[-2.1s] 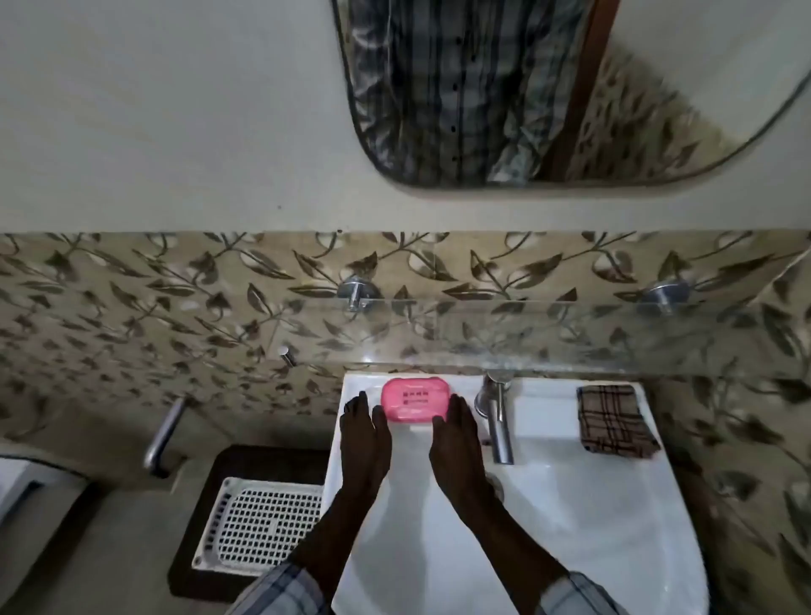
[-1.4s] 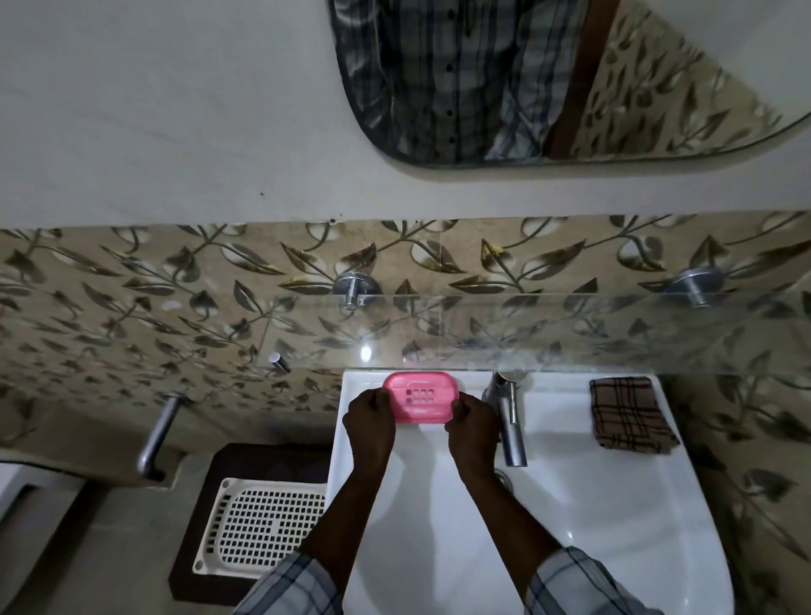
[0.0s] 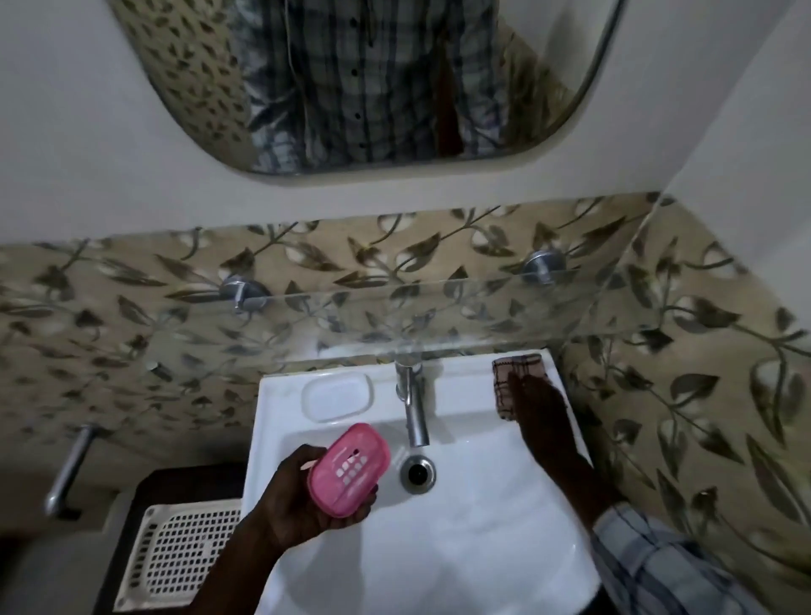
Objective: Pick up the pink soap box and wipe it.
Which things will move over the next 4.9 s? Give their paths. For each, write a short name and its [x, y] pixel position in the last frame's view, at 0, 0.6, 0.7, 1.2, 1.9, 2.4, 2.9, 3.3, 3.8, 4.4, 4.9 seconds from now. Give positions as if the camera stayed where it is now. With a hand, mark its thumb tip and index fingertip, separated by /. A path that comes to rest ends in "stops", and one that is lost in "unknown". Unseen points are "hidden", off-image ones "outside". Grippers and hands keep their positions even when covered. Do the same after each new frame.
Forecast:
pink soap box: [348, 470] [355, 511] [364, 519] [371, 519] [369, 519] [374, 499] [364, 486] [363, 473] [365, 481] [375, 454] [342, 473]
checkered cloth: [517, 383] [443, 515] [394, 505] [389, 491] [388, 495] [414, 498] [414, 536] [406, 496] [397, 520] [387, 540] [434, 484]
left hand: [337, 459]/[368, 472] [346, 485]/[382, 506] [359, 471]/[394, 502] [374, 476]/[401, 485] [370, 469]/[397, 488] [372, 465]/[396, 472] [352, 452]/[375, 454] [354, 443]/[380, 454] [362, 450]/[384, 462] [362, 445]/[391, 468] [329, 446]/[363, 448]
right hand: [521, 408]/[518, 380] [434, 516]/[426, 487] [412, 511]/[387, 491] [399, 502]/[375, 477] [408, 499]/[389, 465] [407, 478]/[407, 464] [389, 482]/[399, 496] [398, 497]/[396, 486] [391, 523]/[383, 496] [363, 505]/[368, 496] [420, 455]/[431, 432]

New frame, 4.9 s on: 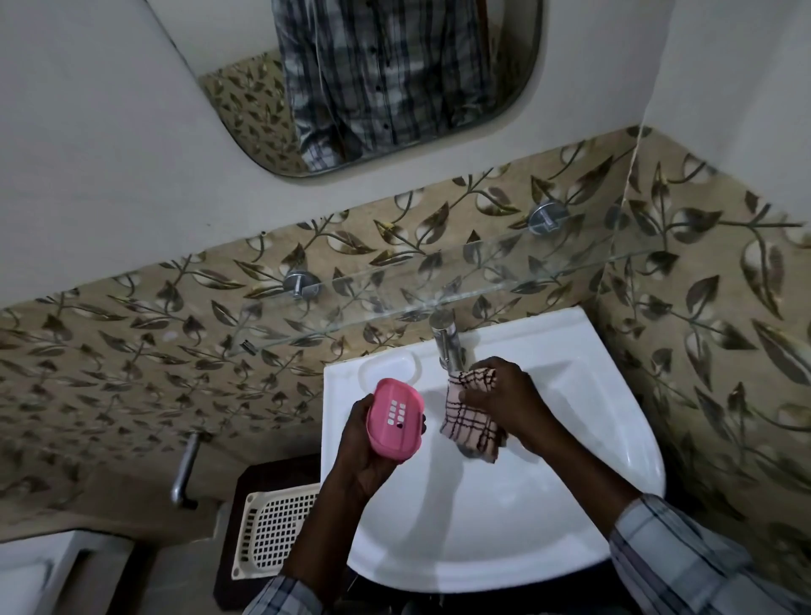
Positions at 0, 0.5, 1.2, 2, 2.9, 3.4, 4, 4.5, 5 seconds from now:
pink soap box: [395, 418] [399, 423] [393, 428] [407, 399] [404, 392] [416, 450] [420, 435] [410, 411] [413, 425]
checkered cloth: [473, 413] [431, 439] [425, 426] [392, 430] [417, 449] [418, 413] [449, 452] [420, 427] [439, 404]
left hand: [382, 396]/[411, 400] [392, 403]/[421, 407] [387, 404]/[420, 411] [395, 400]/[415, 416] [391, 403]/[420, 410] [423, 408]/[443, 410] [405, 404]/[423, 394] [397, 392]/[428, 406] [404, 400]/[431, 407]
right hand: [459, 395]/[467, 377] [417, 419]/[425, 403] [445, 445]/[416, 423] [399, 439]/[396, 420] [402, 428]/[411, 434] [434, 424]/[413, 408] [435, 412]/[445, 415] [440, 450]/[416, 427] [463, 429]/[435, 406]

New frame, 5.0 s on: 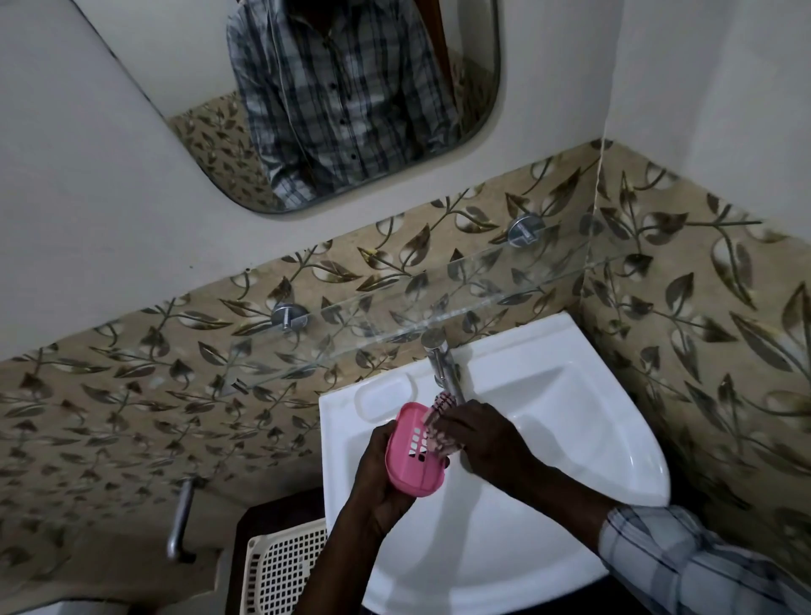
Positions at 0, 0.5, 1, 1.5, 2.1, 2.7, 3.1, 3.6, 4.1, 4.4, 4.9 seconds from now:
pink soap box: [416, 449] [417, 430] [426, 451] [417, 452] [394, 442] [405, 433] [395, 434] [400, 449] [400, 454] [395, 450] [405, 453]
checkered cloth: [440, 425] [422, 470] [420, 399] [430, 441] [438, 473] [442, 460] [429, 463] [434, 477] [436, 456] [429, 471] [445, 458]
left hand: [405, 424]/[431, 428] [402, 415]/[426, 424] [404, 422]/[429, 419] [402, 427]/[428, 430] [367, 425]/[402, 421] [402, 411]/[398, 409] [384, 409]/[412, 415] [382, 418]/[417, 429] [393, 422]/[423, 433] [386, 421]/[420, 432] [400, 423]/[431, 436]
right hand: [466, 447]/[436, 427] [430, 469]/[416, 465] [427, 404]/[413, 382] [435, 444]/[415, 430] [454, 462]/[425, 451] [425, 463]/[427, 439] [427, 459]/[425, 442] [433, 469]/[416, 456] [436, 452]/[419, 452] [442, 466]/[406, 454] [429, 457]/[422, 459]

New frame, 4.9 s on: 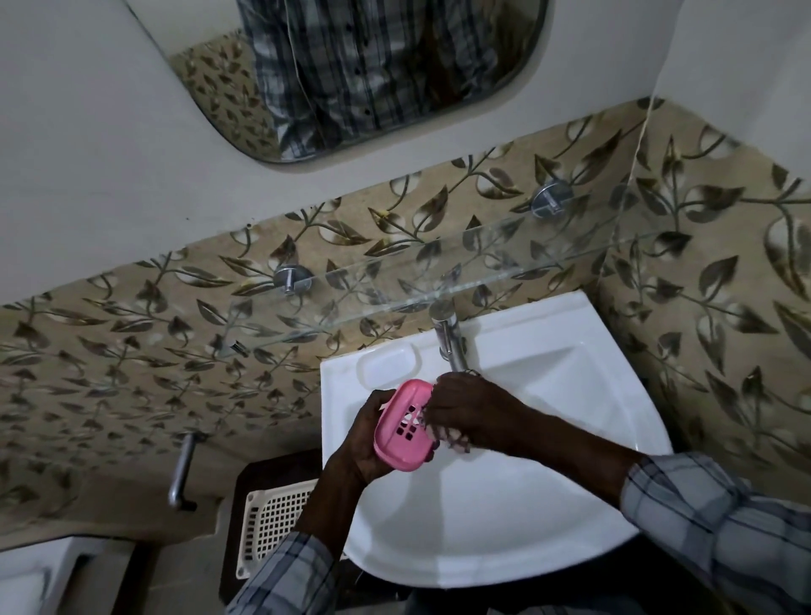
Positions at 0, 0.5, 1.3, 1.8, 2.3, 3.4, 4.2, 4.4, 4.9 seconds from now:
pink soap box: [407, 425] [410, 420] [425, 427] [409, 403] [406, 420] [424, 420] [424, 399] [426, 385] [421, 380]
checkered cloth: [449, 432] [436, 475] [453, 486] [423, 430] [440, 458] [461, 431] [420, 430] [419, 422] [422, 412]
left hand: [404, 394]/[435, 409] [401, 397]/[432, 404] [414, 398]/[448, 418] [401, 400]/[435, 404] [374, 396]/[437, 397] [422, 397]/[445, 407] [417, 387]/[440, 400] stops
right hand: [433, 430]/[425, 432] [440, 457]/[425, 455] [443, 461]/[430, 464] [425, 449]/[411, 420] [440, 439]/[427, 430] [462, 428]/[445, 426] [430, 431]/[418, 415] [423, 429]/[409, 419] [418, 403]/[418, 399]

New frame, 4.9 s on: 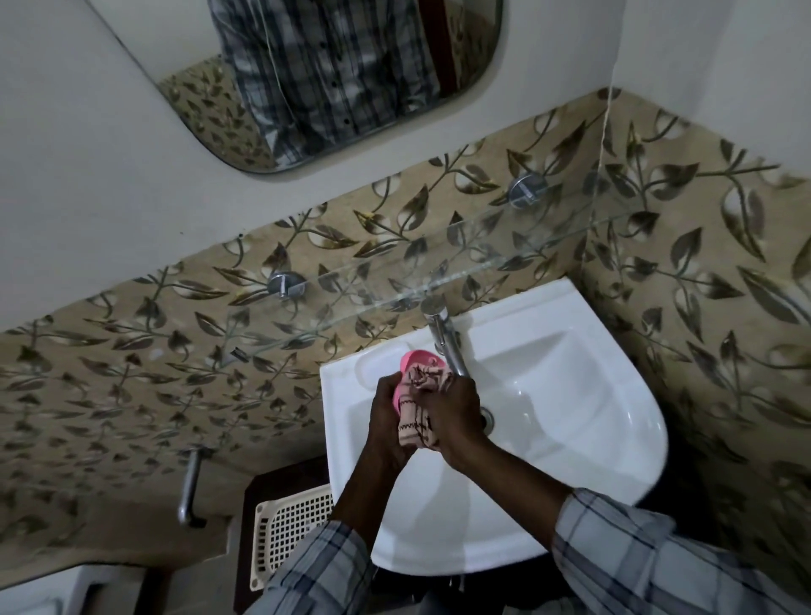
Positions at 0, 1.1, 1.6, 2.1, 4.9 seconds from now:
pink soap box: [417, 373] [411, 413] [393, 409] [425, 441] hidden
checkered cloth: [419, 403] [421, 401] [476, 392] [422, 414] hidden
left hand: [408, 377]/[437, 387] [404, 389]/[430, 387] [389, 396]/[405, 399] [415, 396]/[441, 386] unknown
right hand: [415, 395]/[415, 391] [425, 392]/[421, 383] [470, 380]/[462, 370] [424, 398]/[407, 350] unknown

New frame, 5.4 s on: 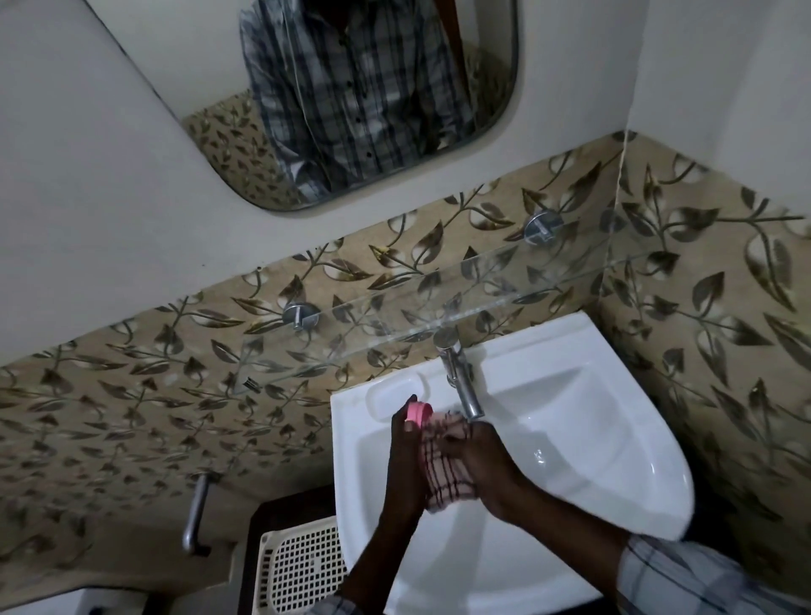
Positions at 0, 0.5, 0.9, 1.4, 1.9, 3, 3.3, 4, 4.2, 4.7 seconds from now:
pink soap box: hidden [415, 419] [419, 471] [419, 449] [402, 448] [408, 478] [404, 468] [408, 449] [408, 455] [425, 448]
checkered cloth: [447, 463] [439, 412] [449, 467] [438, 420] [486, 422] [403, 436] [404, 427] [421, 425] [411, 428] [434, 408]
right hand: [442, 459]/[440, 449] [418, 457]/[425, 421] [456, 449]/[439, 448] [423, 409]/[424, 405] [471, 408]/[468, 387] [404, 441]/[397, 400] [410, 437]/[400, 399] [440, 425]/[417, 395] [440, 443]/[413, 403] [432, 408]/[423, 396]

